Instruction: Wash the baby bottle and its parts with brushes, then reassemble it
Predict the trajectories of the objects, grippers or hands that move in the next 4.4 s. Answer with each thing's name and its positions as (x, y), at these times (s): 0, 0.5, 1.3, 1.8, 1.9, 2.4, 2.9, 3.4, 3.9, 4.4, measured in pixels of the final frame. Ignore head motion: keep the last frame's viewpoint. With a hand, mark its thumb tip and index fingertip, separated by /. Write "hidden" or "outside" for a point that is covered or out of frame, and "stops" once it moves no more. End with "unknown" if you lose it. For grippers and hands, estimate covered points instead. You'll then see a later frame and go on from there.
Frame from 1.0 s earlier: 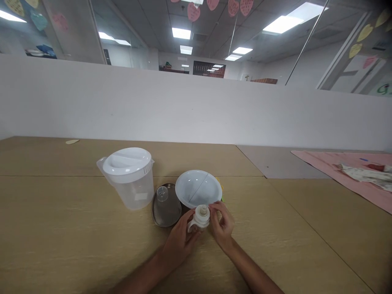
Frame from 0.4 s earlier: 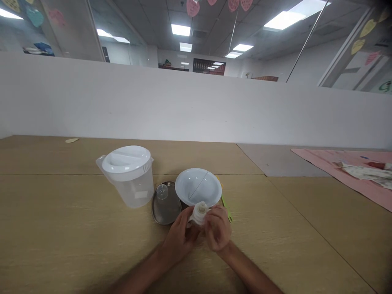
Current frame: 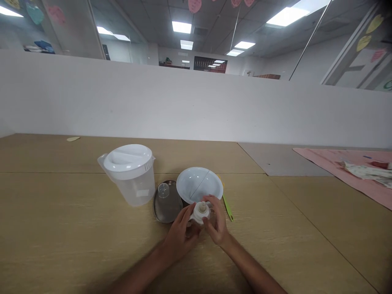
clear dome bottle cap: (164, 190) (164, 190) (164, 190) (164, 190) (164, 190) (163, 190) (169, 195) (194, 206) (201, 207) (200, 207)
left hand: (198, 229)/(198, 205) (197, 229)/(191, 202) (194, 230)/(191, 204) (193, 231)/(191, 203) (194, 230)/(192, 204) (169, 200)/(167, 185) (172, 199)/(165, 185) (193, 217)/(188, 206) (197, 223)/(199, 204) (196, 224)/(196, 204)
right hand: (205, 217)/(204, 201) (208, 217)/(209, 211) (195, 213)/(203, 205) (194, 216)/(202, 205) (194, 216)/(203, 205) (192, 218)/(202, 205) (193, 217)/(203, 203) stops

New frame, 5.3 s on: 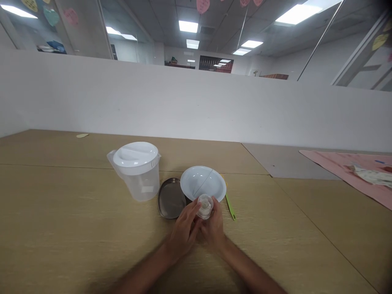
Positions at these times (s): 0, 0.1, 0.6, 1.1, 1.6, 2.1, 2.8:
left hand: (199, 221)/(201, 204) (198, 220)/(202, 204) (198, 219)/(201, 204) (198, 217)/(202, 204) (197, 219)/(191, 197) (200, 223)/(195, 198) (203, 223)/(201, 200)

